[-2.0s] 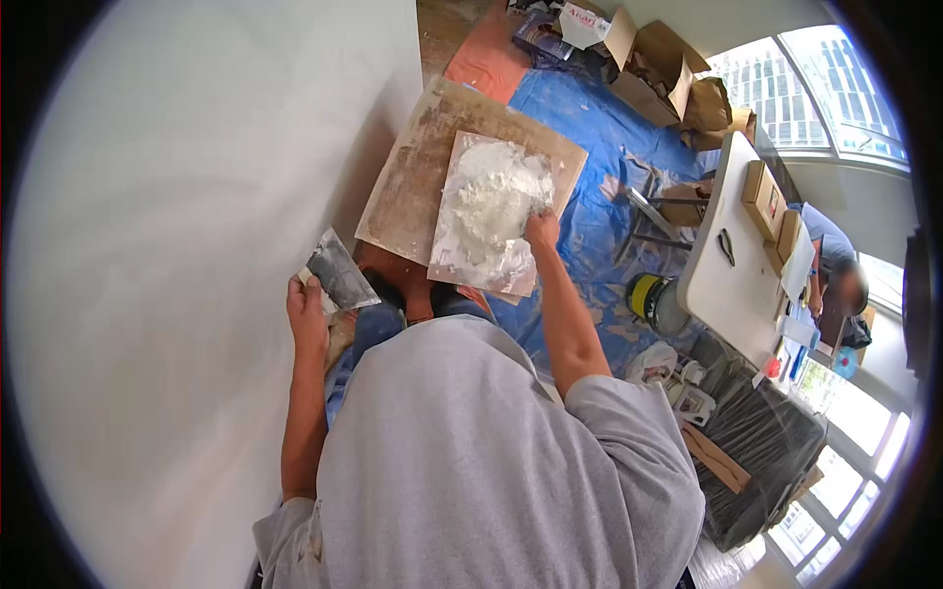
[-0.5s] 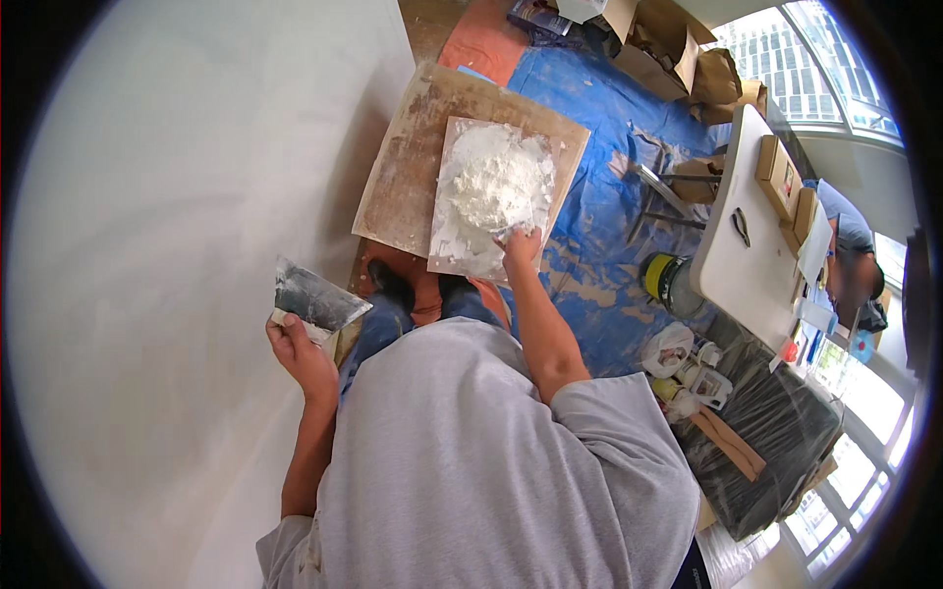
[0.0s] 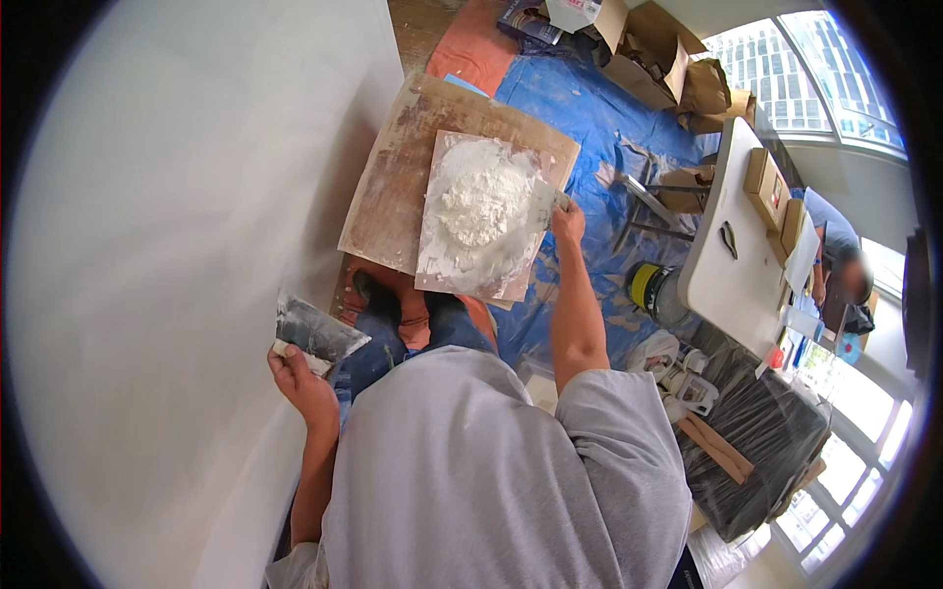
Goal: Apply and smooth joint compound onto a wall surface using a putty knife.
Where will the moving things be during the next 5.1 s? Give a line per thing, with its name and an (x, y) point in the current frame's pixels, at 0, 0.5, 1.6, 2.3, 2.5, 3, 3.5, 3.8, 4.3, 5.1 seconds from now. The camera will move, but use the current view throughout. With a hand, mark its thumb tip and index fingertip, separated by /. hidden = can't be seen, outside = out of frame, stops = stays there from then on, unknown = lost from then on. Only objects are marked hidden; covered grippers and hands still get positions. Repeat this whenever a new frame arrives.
wide dark steel putty knife with pale handle: (314, 334) (316, 340) (325, 317) (334, 317) (332, 322) (326, 322) (329, 319) (334, 323) (338, 328) (333, 319)
shiny compound-smeared putty knife: (547, 205) (525, 164) (513, 240) (510, 229) (497, 197) (495, 198) (501, 189) (491, 176) (479, 209) (485, 224)
left hand: (287, 345)/(293, 341) (291, 349)/(297, 346) (297, 325)/(303, 322) (303, 326)/(309, 323) (303, 331)/(309, 328) (300, 334)/(305, 328) (302, 332)/(306, 326) (305, 333)/(309, 327) (308, 341)/(315, 335) (304, 330)/(310, 326)
right hand: (558, 207)/(561, 197) (529, 172)/(525, 159) (525, 250)/(523, 241) (509, 226)/(518, 219) (505, 218)/(504, 203) (506, 217)/(492, 204) (512, 203)/(499, 191) (510, 179)/(500, 170) (485, 219)/(475, 219) (485, 242)/(478, 236)

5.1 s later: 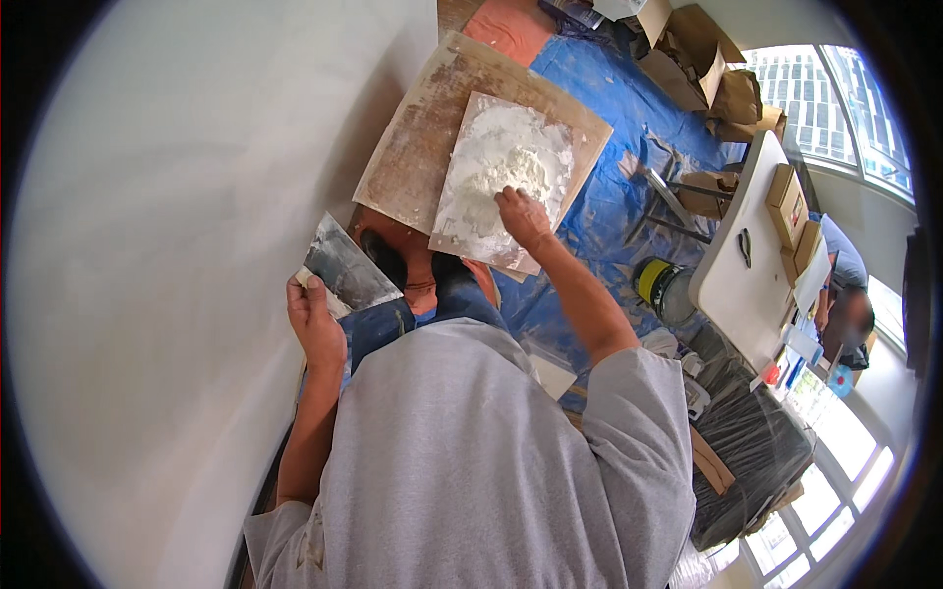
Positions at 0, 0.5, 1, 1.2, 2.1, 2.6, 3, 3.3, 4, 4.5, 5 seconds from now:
wide dark steel putty knife with pale handle: (343, 269) (347, 275) (353, 272) (369, 266) (488, 226) (494, 209) (506, 245) (501, 222) (483, 216) (473, 254) (447, 224)
shiny compound-smeared putty knife: (508, 193) (510, 191) (512, 195) (526, 191) (520, 249) (551, 232) (550, 207) (537, 253) (532, 208) (516, 230) (536, 260)
left hand: (311, 278)/(318, 275) (315, 282)/(322, 278) (321, 280)/(327, 275) (338, 268)/(345, 261) (474, 216)/(477, 210) (474, 200)/(478, 197) (499, 231)/(507, 238) (497, 211)/(502, 219) (472, 200)/(471, 196) (460, 234)/(467, 233) (434, 209)/(437, 207)
right hand: (506, 210)/(500, 204) (511, 207)/(503, 194) (520, 208)/(508, 195) (527, 207)/(516, 195) (503, 278)/(530, 246) (565, 249)/(565, 233) (560, 218)/(548, 213) (547, 249)/(537, 241) (540, 223)/(531, 209) (535, 232)/(527, 227) (544, 270)/(549, 266)

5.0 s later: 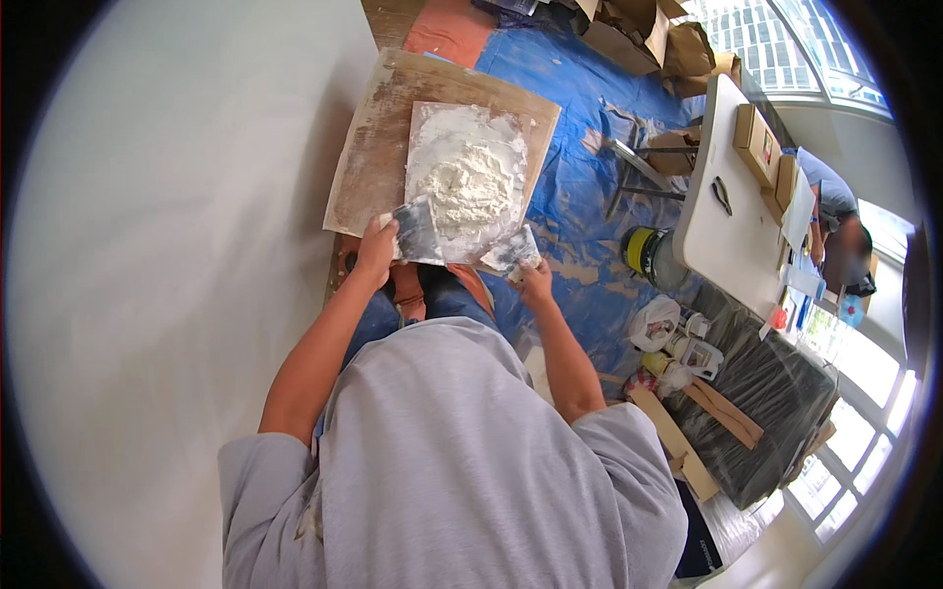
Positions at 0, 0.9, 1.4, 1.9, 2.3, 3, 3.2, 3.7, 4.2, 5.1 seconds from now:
wide dark steel putty knife with pale handle: (413, 233) (386, 248) (388, 253) (383, 271) (389, 266) (407, 247) (434, 240) (456, 228) (454, 240) (450, 223)
shiny compound-smeared putty knife: (511, 252) (488, 168) (497, 173) (466, 132) (454, 166) (490, 191) (494, 209) (490, 239) (520, 202) (484, 228)
left hand: (397, 221)/(400, 219) (366, 241)/(370, 236) (367, 248)/(371, 241) (363, 269)/(367, 260) (369, 266)/(372, 260) (390, 242)/(390, 238) (419, 234)/(420, 232) (439, 222)/(439, 222) (440, 228)/(448, 230) (435, 207)/(432, 204)
right hand: (520, 260)/(525, 255) (496, 177)/(495, 168) (514, 174)/(511, 163) (478, 136)/(467, 125) (464, 173)/(450, 174) (498, 204)/(484, 192) (509, 227)/(510, 213) (485, 264)/(498, 237) (532, 212)/(527, 198) (498, 248)/(484, 234)

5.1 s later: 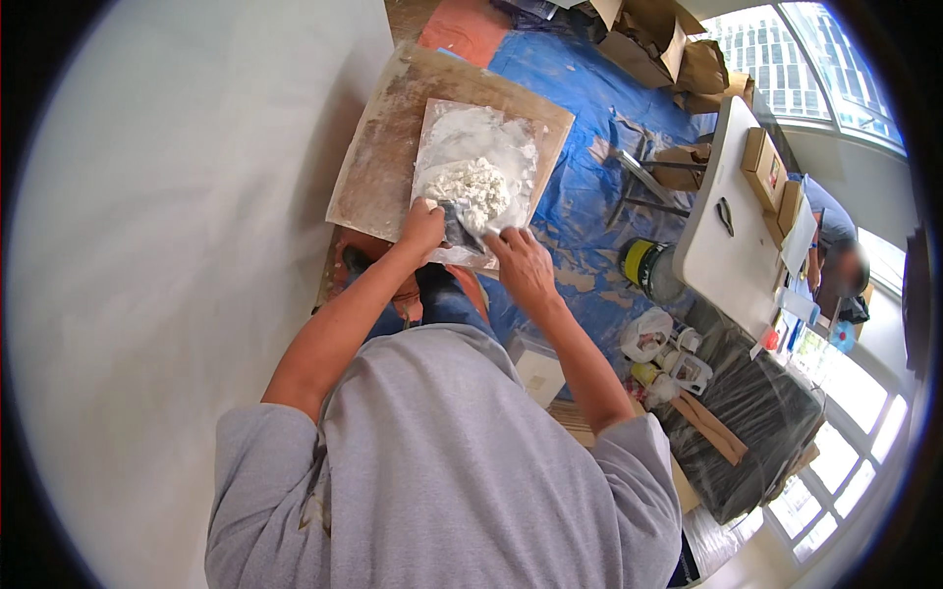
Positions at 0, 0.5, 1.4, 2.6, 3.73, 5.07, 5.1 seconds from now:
wide dark steel putty knife with pale handle: (457, 225) (399, 262) (378, 268) (380, 282) (377, 283) (473, 252) (474, 250)
shiny compound-smeared putty knife: (492, 234) (497, 246) (497, 186) (497, 173) (483, 182) (526, 199) (521, 206)
left hand: (442, 207)/(439, 204) (382, 253)/(385, 250) (362, 258)/(366, 256) (362, 276)/(367, 270) (357, 279)/(362, 272) (464, 231)/(475, 226) (463, 227)/(474, 222)
right hand: (505, 254)/(492, 239) (500, 252)/(502, 244) (496, 193)/(502, 189) (496, 186)/(491, 180) (487, 205)/(476, 198) (540, 202)/(525, 193) (535, 206)/(520, 198)

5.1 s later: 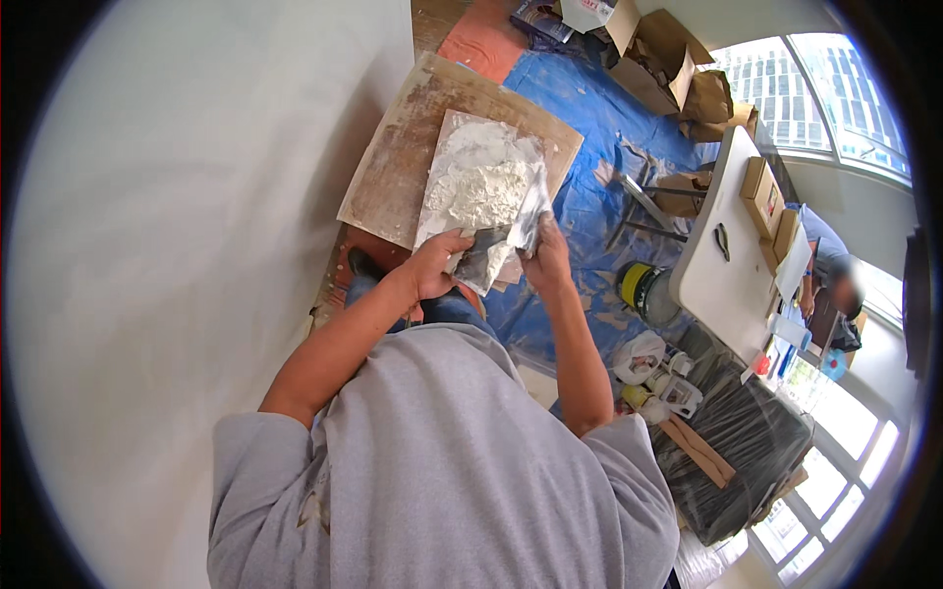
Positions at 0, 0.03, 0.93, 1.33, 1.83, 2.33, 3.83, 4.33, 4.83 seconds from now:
wide dark steel putty knife with pale handle: (480, 258) (481, 255) (415, 246) (391, 262) (393, 264) (383, 278) (473, 252) (466, 213) (433, 255)
shiny compound-smeared putty knife: (532, 211) (527, 217) (501, 223) (502, 251) (510, 167) (451, 193) (544, 212) (537, 261) (500, 192)
left hand: (473, 236)/(484, 233) (472, 233)/(482, 229) (399, 230)/(395, 225) (376, 254)/(378, 251) (372, 255)/(375, 252) (361, 272)/(363, 267) (459, 228)/(469, 218) (451, 199)/(456, 195) (414, 237)/(415, 232)
right hand: (545, 215)/(531, 205) (540, 218)/(526, 210) (511, 227)/(512, 220) (512, 249)/(516, 247) (515, 181)/(506, 168) (458, 198)/(446, 197) (565, 219)/(555, 205) (553, 278)/(547, 261) (515, 205)/(510, 196)

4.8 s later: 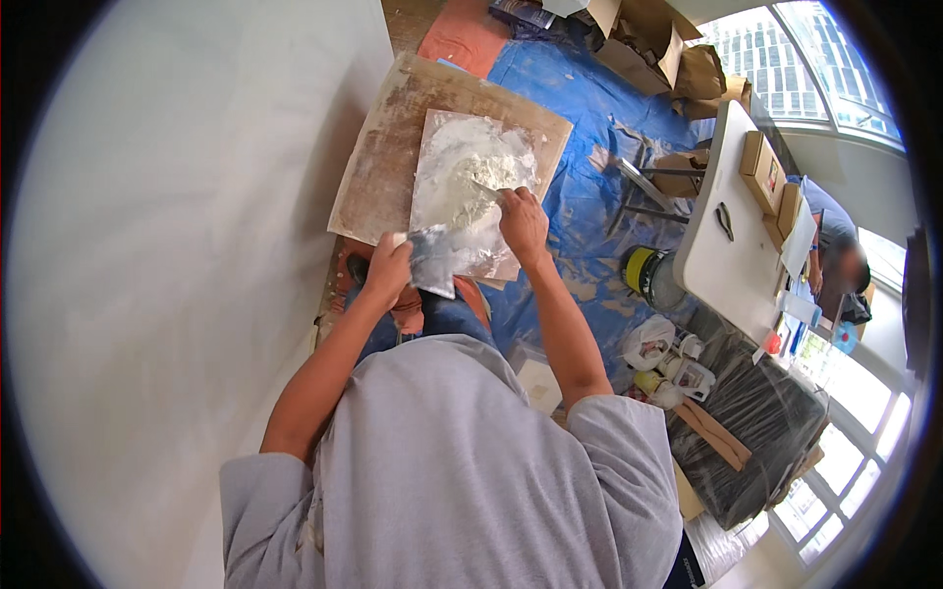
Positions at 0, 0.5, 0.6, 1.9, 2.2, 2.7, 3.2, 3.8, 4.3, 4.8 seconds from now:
wide dark steel putty knife with pale handle: (427, 261) (389, 284) (389, 284) (404, 280) (409, 278) (402, 285) (398, 282) (391, 275) (386, 278) (422, 264)
shiny compound-smeared putty knife: (492, 191) (528, 166) (522, 162) (525, 232) (494, 217) (482, 204) (487, 196) (489, 162) (504, 161) (493, 193)
left hand: (406, 244)/(408, 239) (368, 276)/(372, 272) (370, 276)/(373, 274) (384, 268)/(388, 262) (399, 265)/(404, 260) (382, 275)/(386, 270) (377, 275)/(381, 270) (369, 270)/(372, 264) (366, 273)/(369, 266) (399, 254)/(402, 247)
right hand: (508, 203)/(502, 195) (536, 168)/(538, 163) (531, 168)/(533, 162) (525, 237)/(524, 234) (512, 212)/(514, 214) (488, 217)/(478, 207) (497, 203)/(480, 197) (496, 177)/(480, 166) (511, 178)/(494, 164) (514, 206)/(503, 189)

